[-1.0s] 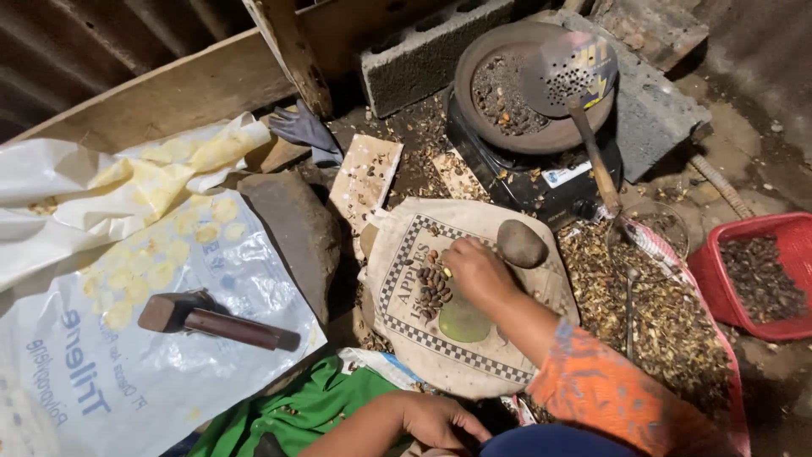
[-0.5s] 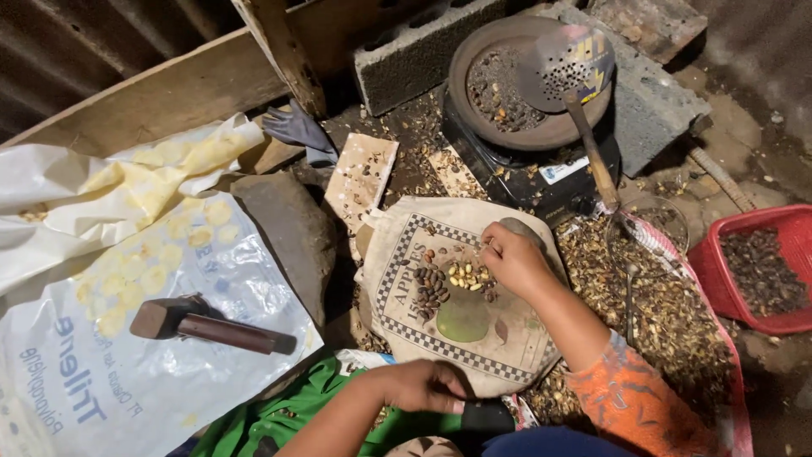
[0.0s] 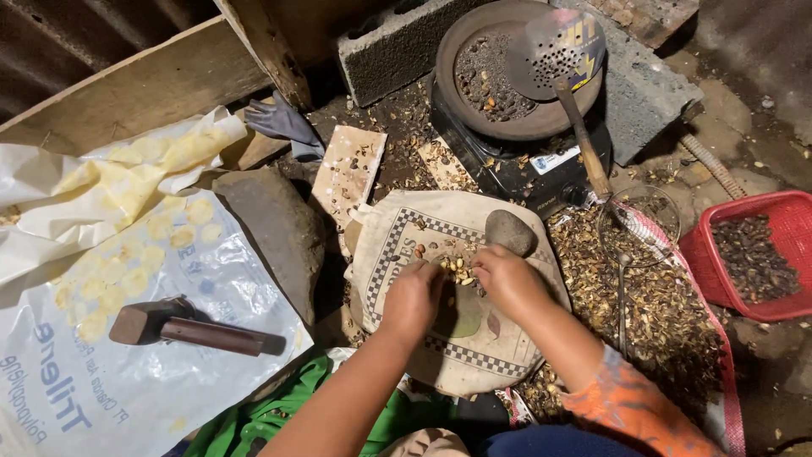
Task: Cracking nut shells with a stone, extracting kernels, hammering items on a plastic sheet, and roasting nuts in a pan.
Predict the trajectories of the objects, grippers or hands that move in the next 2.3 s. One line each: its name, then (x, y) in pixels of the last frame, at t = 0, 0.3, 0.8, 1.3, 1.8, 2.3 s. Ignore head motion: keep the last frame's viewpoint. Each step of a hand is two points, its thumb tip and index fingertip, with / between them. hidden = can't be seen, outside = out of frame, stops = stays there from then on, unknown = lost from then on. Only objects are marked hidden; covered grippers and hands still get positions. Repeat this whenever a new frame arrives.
pale yellow nut kernels: (458, 269) (456, 270) (452, 272) (453, 273) (451, 274) (444, 280)
left hand: (444, 283)/(442, 279) (451, 267)/(455, 259) (419, 291)/(429, 293) (432, 306)/(442, 323) (433, 308)/(443, 301) (400, 288)/(418, 281)
right hand: (480, 273)/(477, 268) (482, 276)/(481, 274) (471, 293)/(467, 286) (479, 286)/(476, 278) (465, 270)/(464, 264) (456, 282)/(448, 273)

